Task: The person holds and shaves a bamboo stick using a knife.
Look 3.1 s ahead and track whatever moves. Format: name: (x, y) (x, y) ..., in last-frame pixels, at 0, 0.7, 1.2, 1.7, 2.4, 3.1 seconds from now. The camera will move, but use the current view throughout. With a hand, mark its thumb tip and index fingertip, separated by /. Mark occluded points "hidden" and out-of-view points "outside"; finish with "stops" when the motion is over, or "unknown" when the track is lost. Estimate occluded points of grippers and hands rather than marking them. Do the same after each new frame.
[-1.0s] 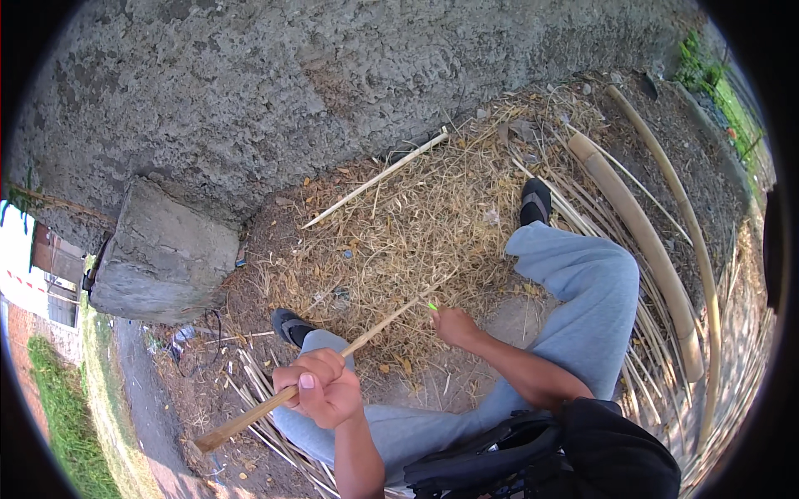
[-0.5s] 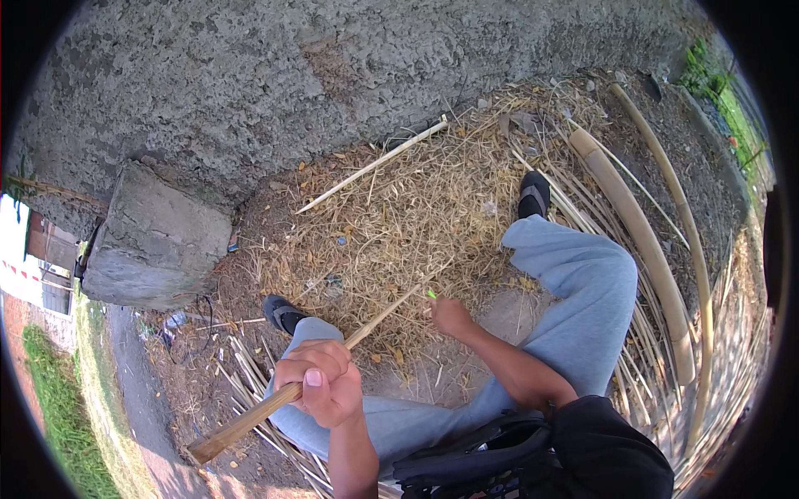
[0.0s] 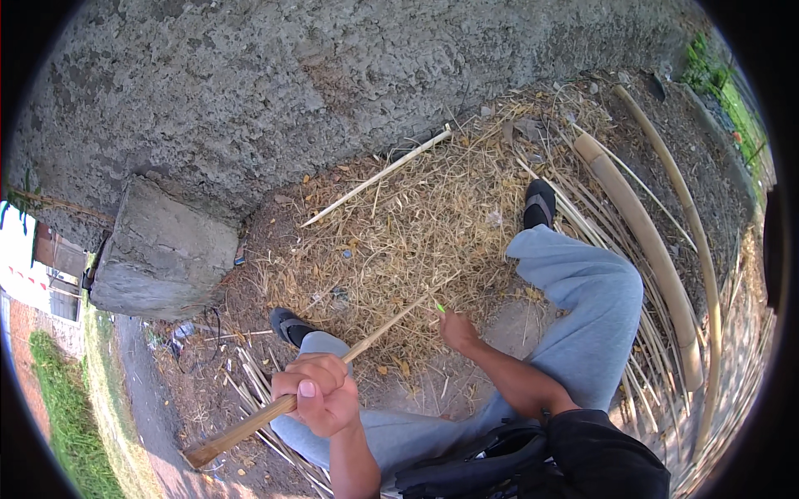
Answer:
long split bamboo stick: (353, 353) (297, 377) (305, 376) (312, 382) (303, 381) (304, 383)
small green-handled knife: (441, 308) (456, 279) (422, 326) (434, 324) (428, 327) (421, 327)
left hand: (310, 381)/(312, 389) (185, 430)/(178, 401) (218, 406)/(245, 398) (221, 406)/(257, 414) (215, 398)/(253, 409) (222, 400)/(255, 408)
right hand: (446, 313)/(453, 320) (453, 285)/(455, 295) (426, 329)/(433, 337) (432, 330)/(442, 338) (427, 332)/(437, 340) (425, 332)/(436, 337)

